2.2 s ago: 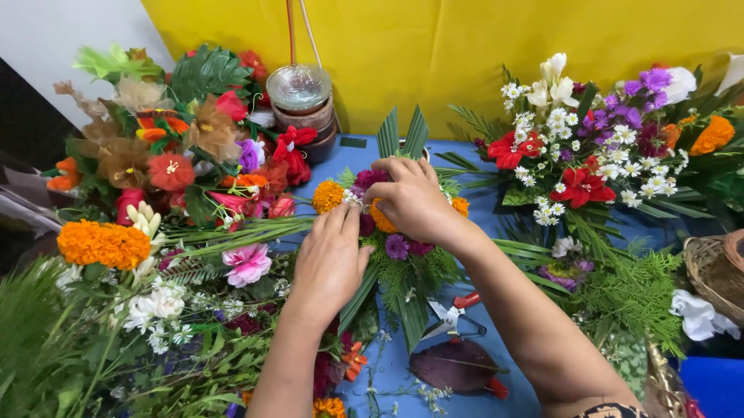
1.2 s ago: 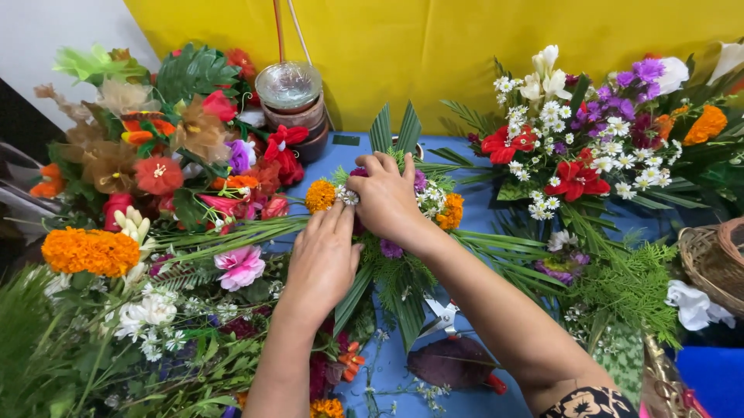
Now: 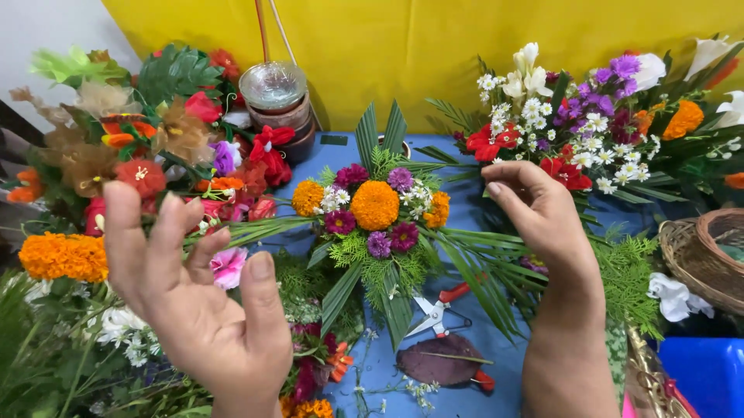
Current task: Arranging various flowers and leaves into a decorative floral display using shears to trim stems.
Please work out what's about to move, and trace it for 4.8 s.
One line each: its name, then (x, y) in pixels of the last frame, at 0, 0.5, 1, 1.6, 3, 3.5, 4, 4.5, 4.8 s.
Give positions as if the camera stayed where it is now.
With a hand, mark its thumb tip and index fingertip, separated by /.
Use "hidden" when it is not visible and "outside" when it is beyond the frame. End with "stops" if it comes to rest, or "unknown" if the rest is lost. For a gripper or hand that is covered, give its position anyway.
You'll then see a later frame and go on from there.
left hand: (251, 254)/(169, 208) (221, 294)/(177, 265) (305, 277)/(306, 262) (311, 281)/(302, 262) (363, 270)/(347, 237) (363, 270)/(344, 233) (361, 262)/(337, 226) (351, 244)/(329, 211) (352, 243)/(327, 210)
right hand: (492, 189)/(484, 175) (474, 213)/(458, 211) (465, 211)/(457, 189) (456, 200)/(453, 181) (353, 218)/(349, 219) (347, 218)/(348, 204) (356, 215)/(349, 209) (358, 215)/(349, 210) (359, 221)/(351, 214)

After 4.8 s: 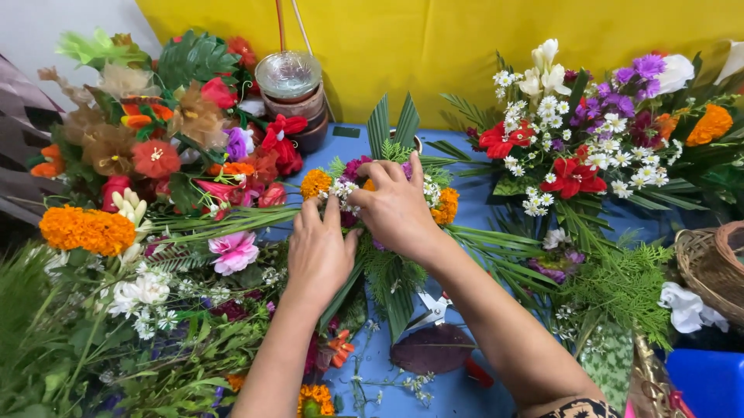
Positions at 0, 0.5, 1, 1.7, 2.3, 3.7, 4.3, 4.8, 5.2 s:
red-handled shears: (439, 309) (439, 309) (439, 309) (439, 309) (439, 309) (439, 318) (472, 343) (487, 359) (434, 279)
left hand: (356, 232)/(333, 198) (358, 236)/(346, 207) (363, 239)/(350, 212) (362, 236)/(348, 206) (322, 210)/(303, 174) (322, 223)/(304, 177) (319, 222)/(301, 178) (319, 213)/(316, 187) (332, 232)/(333, 201)
right hand: (365, 212)/(357, 204) (365, 215)/(360, 208) (350, 183)/(351, 183) (398, 176)/(392, 166) (549, 264)/(546, 247) (442, 374)/(454, 302) (484, 390)/(491, 337) (513, 409)/(490, 356) (445, 317)/(448, 270)

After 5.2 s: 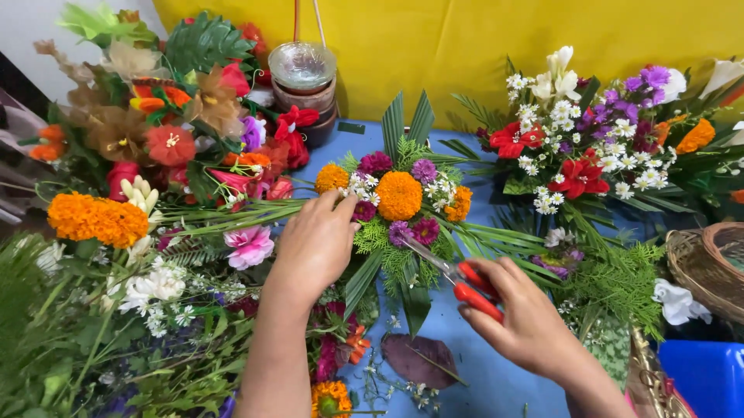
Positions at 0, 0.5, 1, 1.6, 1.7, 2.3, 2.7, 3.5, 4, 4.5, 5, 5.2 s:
red-handled shears: (453, 274) (409, 212) (409, 207) (405, 206) (405, 206) (404, 204) (404, 204) (409, 201) (478, 285) (502, 356) stops
left hand: (353, 226)/(353, 194) (365, 235)/(357, 209) (361, 220)/(350, 179) (362, 224)/(352, 182) (362, 224)/(352, 182) (362, 224)/(352, 184) (362, 223)/(352, 183) (360, 222)/(350, 182) (347, 184)/(338, 143) (349, 183)/(345, 137) (320, 231)/(307, 175) (327, 241)/(311, 190)
right hand: (467, 311)/(467, 265) (430, 244)/(435, 204) (425, 240)/(436, 199) (423, 236)/(433, 196) (424, 236)/(431, 197) (421, 232)/(431, 191) (424, 231)/(430, 193) (431, 233)/(435, 193) (499, 321)/(484, 279) (516, 391)/(514, 345) (494, 389)/(520, 333) (496, 401)/(518, 331)

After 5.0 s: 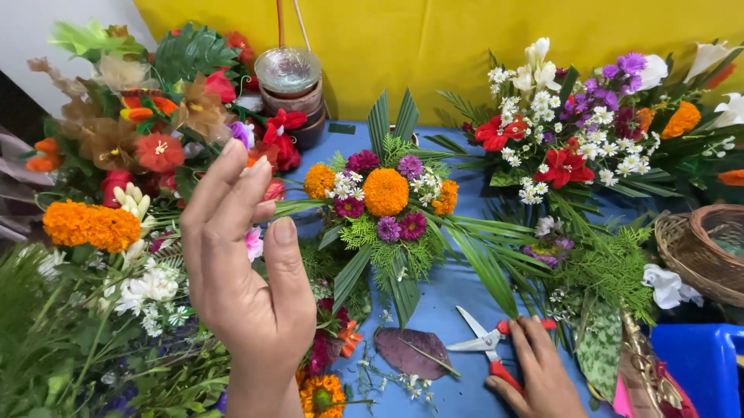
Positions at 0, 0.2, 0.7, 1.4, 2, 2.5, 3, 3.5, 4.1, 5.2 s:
marigold and palm leaf arrangement: (385, 199) (385, 199) (385, 199) (385, 199) (385, 199) (385, 199) (386, 198) (384, 207) (378, 212) (364, 216)
left hand: (278, 223)/(265, 171) (286, 232)/(271, 185) (324, 231)/(326, 210) (299, 243)/(288, 234) (318, 232)/(310, 221) (323, 235)/(324, 226) (342, 229)/(334, 221) (334, 253)/(323, 230) (326, 263)/(317, 239) (311, 261)/(304, 246)
right hand: (488, 380)/(511, 323) (491, 392)/(510, 322) (516, 283)/(513, 267) (469, 198)/(456, 188) (459, 188)/(448, 164) (455, 176)/(451, 152) (450, 167)/(448, 154) (449, 163)/(450, 149) (443, 164)/(445, 142) (405, 144)/(415, 122)

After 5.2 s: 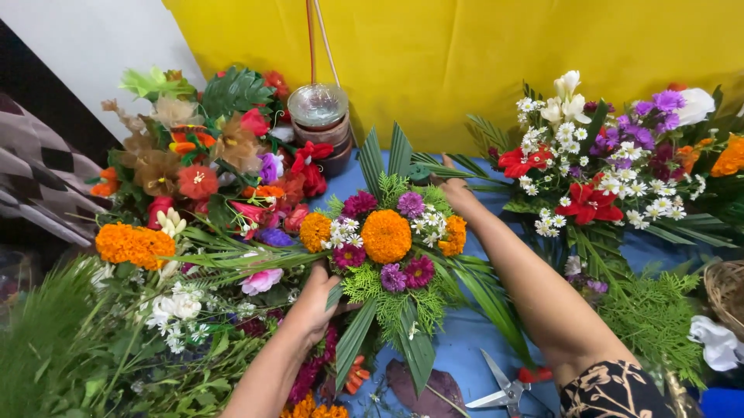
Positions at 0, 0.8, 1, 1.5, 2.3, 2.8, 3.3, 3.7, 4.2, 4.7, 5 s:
marigold and palm leaf arrangement: (386, 242) (384, 241) (382, 236) (384, 201) (386, 154) (395, 149) (402, 151) (400, 150) (398, 152) stops
left hand: (332, 283)/(327, 268) (336, 277)/(336, 276) (338, 278)/(330, 255) (342, 241)/(338, 227) (344, 196)/(345, 194) (358, 178)/(360, 182) (358, 185)/(353, 189) (352, 181)/(355, 184) (362, 181)/(364, 185) (365, 185)/(369, 188) (364, 187)/(368, 192)
right hand: (430, 172)/(441, 151) (426, 167)/(428, 179) (440, 155)/(438, 157) (458, 151)/(457, 151) (469, 158)/(462, 168) (475, 168)/(468, 181) (474, 158)/(472, 153) (462, 161)/(466, 156) (454, 161)/(458, 162) stops

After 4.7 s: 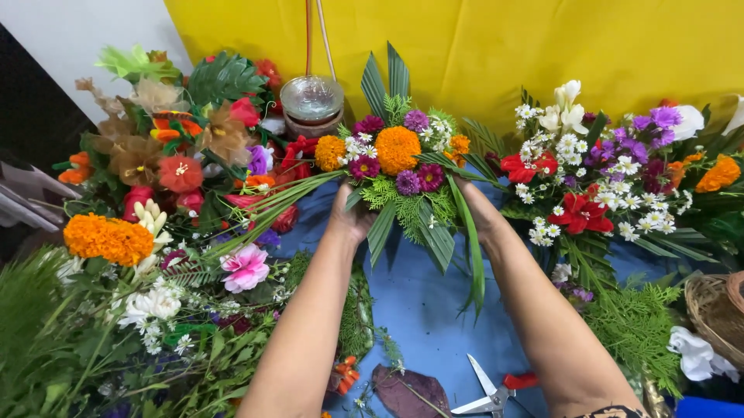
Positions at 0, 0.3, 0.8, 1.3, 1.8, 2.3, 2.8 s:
right hand: (454, 168)/(457, 167) (451, 170)/(455, 169) (474, 170)/(470, 166) (463, 207)/(465, 169) (456, 205)/(469, 175) (469, 187)/(465, 174) (458, 177)/(461, 173)

